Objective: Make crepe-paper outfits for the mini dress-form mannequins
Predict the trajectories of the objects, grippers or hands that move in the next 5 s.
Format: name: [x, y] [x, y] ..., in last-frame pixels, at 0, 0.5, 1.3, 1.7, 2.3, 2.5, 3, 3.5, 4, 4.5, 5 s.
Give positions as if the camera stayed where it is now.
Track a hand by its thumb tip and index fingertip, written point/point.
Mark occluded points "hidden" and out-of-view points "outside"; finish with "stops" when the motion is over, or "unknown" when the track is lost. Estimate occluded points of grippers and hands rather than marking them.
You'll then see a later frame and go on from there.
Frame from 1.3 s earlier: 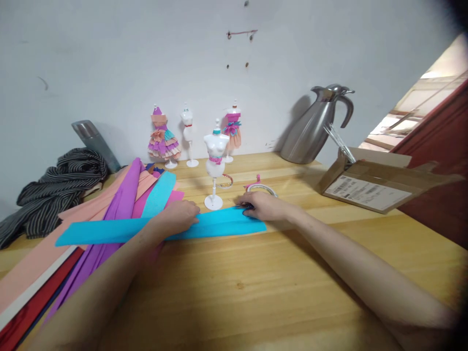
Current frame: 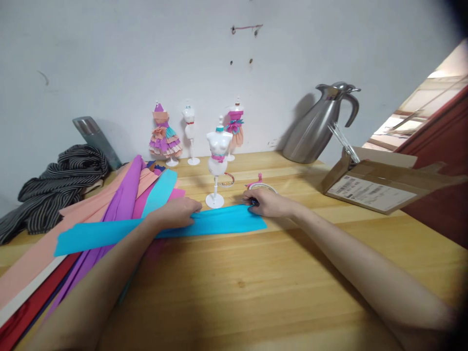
long bright blue folded crepe paper: [135, 231] [137, 229] [139, 229] [139, 228] [146, 226] [149, 227] [148, 230] [132, 238] outside [83, 216] [83, 216]
light turquoise crepe paper sheet: [158, 197] [158, 197] [158, 197] [158, 197] [158, 197] [158, 197] [158, 197] [158, 197] [158, 197] [140, 240] [114, 248]
small black thread snips: [253, 202] [253, 212] [251, 205] [250, 209] [254, 204] [255, 202] [250, 206] [254, 199] [250, 204] stops
magenta pink crepe paper sheet: [176, 194] [176, 194] [176, 194] [176, 194] [176, 194] [176, 194] [176, 194] [176, 194] [176, 194] [176, 194] [134, 214]
left hand: [189, 218]/[193, 220] [188, 220]/[196, 224] [191, 217]/[196, 221] [189, 220]/[195, 222] [210, 219]/[198, 222] [212, 216]/[201, 221] [210, 228]/[205, 216] [195, 240]/[197, 234] [118, 195]/[114, 190] [164, 209]/[155, 211] [149, 197]/[138, 208]
right hand: [255, 208]/[251, 208] [264, 217]/[254, 219] [253, 206]/[249, 210] [255, 212]/[248, 213] [251, 211]/[254, 214] [250, 208]/[257, 213] [252, 214]/[245, 213] [244, 207]/[246, 208] [239, 209]/[242, 214] [236, 210]/[240, 217] [236, 211]/[242, 218]

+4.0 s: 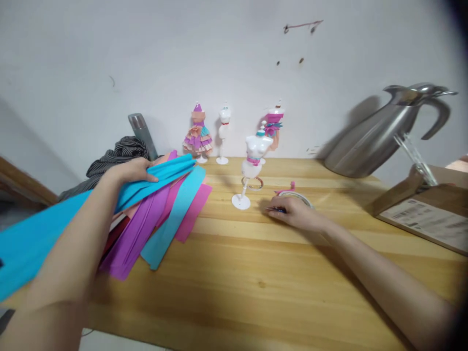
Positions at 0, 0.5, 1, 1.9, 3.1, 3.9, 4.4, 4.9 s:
long bright blue folded crepe paper: [88, 205] [150, 191] stops
light turquoise crepe paper sheet: [176, 214] [171, 222] [153, 224] hidden [280, 202] [276, 184] [254, 181] [269, 186]
small black thread snips: [279, 210] [276, 212] [277, 212] [278, 211] [355, 167] [385, 162] [363, 163] [348, 176]
magenta pink crepe paper sheet: [193, 212] [193, 212] [177, 198] [190, 194] stops
left hand: [159, 181]/[155, 177] [193, 199]/[184, 200] [182, 187]/[172, 195] unknown
right hand: [266, 212]/[269, 218] [264, 213]/[267, 220] [264, 214]/[269, 221] [262, 216]/[256, 215] [324, 163]/[339, 175] [353, 155]/[368, 171] [334, 166]/[351, 177] [315, 176]/[329, 184]

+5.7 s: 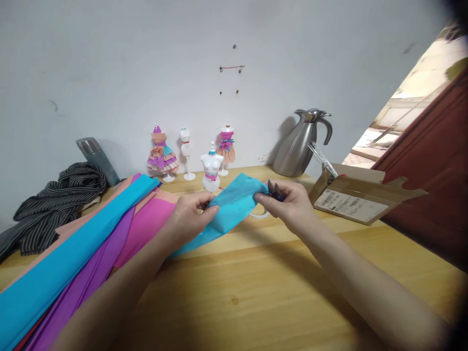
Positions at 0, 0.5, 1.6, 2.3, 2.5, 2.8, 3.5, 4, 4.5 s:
light turquoise crepe paper sheet: [224, 212] [220, 214] [226, 223] [225, 207] [220, 204] [195, 212] [196, 247] [195, 241] [204, 212]
small black thread snips: [275, 192] [283, 186] [277, 181] [289, 171] [284, 173] [259, 189] [247, 206] [250, 206] [253, 204]
left hand: [219, 210]/[221, 215] [209, 200]/[219, 200] [223, 232]/[225, 232] [197, 220]/[205, 217] [179, 219]/[185, 220] unknown
right hand: [253, 196]/[269, 207] [259, 186]/[257, 184] [265, 190]/[276, 194] [274, 172]/[280, 169] [270, 178]/[269, 167] [248, 195]/[242, 191] [236, 212]/[240, 218] [243, 212]/[252, 215] [245, 211]/[247, 210]

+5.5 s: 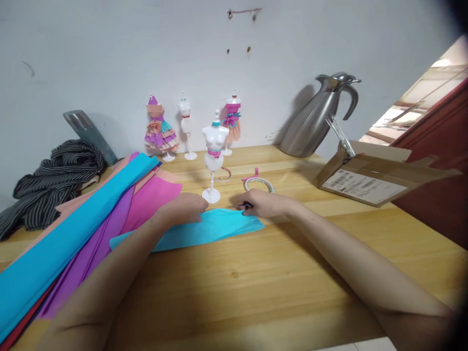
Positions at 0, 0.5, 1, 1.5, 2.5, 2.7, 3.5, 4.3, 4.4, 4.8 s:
light turquoise crepe paper sheet: [197, 230] [166, 226] [183, 240] [193, 223] [193, 221] [193, 221] [191, 221] [185, 218] stops
small black thread snips: [246, 206] [244, 222] [243, 213] [246, 196] [254, 191] [254, 191] [254, 193] [239, 225] [243, 229] [234, 224]
left hand: [197, 216]/[198, 215] [217, 247]/[211, 234] [222, 237]/[211, 232] [188, 210]/[193, 211] [185, 211]/[185, 211] [187, 210]/[186, 210] [185, 208]/[181, 209] [180, 194]/[178, 197] [180, 192]/[176, 194] [179, 189]/[176, 193]
right hand: [250, 212]/[247, 212] [249, 231]/[248, 231] [241, 220]/[245, 223] [240, 202]/[243, 204] [250, 201]/[238, 199] [249, 200]/[241, 199] [250, 202]/[257, 202] [239, 228]/[240, 236] [241, 235]/[238, 240] [235, 226]/[234, 232]

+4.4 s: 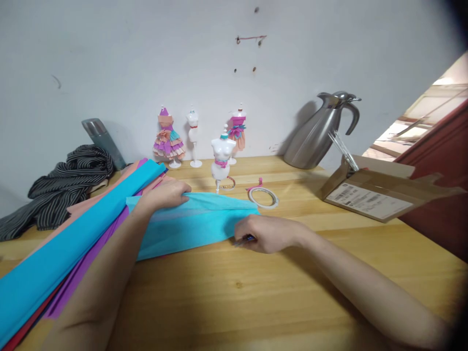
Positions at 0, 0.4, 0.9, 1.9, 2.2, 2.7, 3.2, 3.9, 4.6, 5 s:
light turquoise crepe paper sheet: [190, 224] [192, 224] [198, 229] [207, 243] [206, 245] [208, 245] [209, 238] [211, 234] [212, 231] [214, 224]
small black thread snips: [248, 238] [239, 233] [243, 226] [254, 211] [248, 220] [249, 216] [251, 211] [256, 205] [261, 201] [264, 199]
left hand: [186, 198]/[182, 200] [186, 196]/[182, 199] [182, 205]/[187, 203] [174, 244]/[177, 249] [191, 252]/[199, 231] [191, 246]/[196, 247] [192, 239]/[200, 240] [197, 225]/[189, 228] [174, 216]/[169, 217] [167, 199]/[160, 201]
right hand: [246, 244]/[243, 249] [239, 235]/[239, 241] [241, 235]/[238, 237] [250, 219]/[254, 221] [253, 230]/[249, 225] [250, 224]/[252, 221] [248, 219]/[251, 221] [249, 216]/[255, 215] [255, 213]/[258, 212] unknown

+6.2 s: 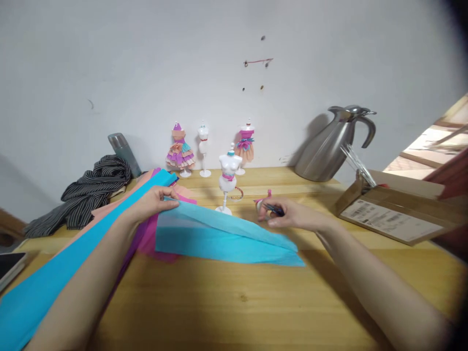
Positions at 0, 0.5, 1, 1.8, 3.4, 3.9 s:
light turquoise crepe paper sheet: [225, 236] [237, 231] [238, 229] [238, 229] [231, 233] [230, 227]
small black thread snips: [276, 210] [270, 207] [270, 207] [269, 208] [259, 218] [263, 212]
left hand: [182, 203]/[178, 205] [191, 197]/[188, 196] [195, 191]/[192, 199] [194, 194]/[194, 199] [194, 203]/[196, 199] [194, 196]/[192, 196]
right hand: [266, 227]/[264, 220] [257, 215]/[268, 216] [257, 212]/[272, 216] [257, 214]/[272, 217] [244, 225]/[251, 230] [253, 215]/[249, 214]

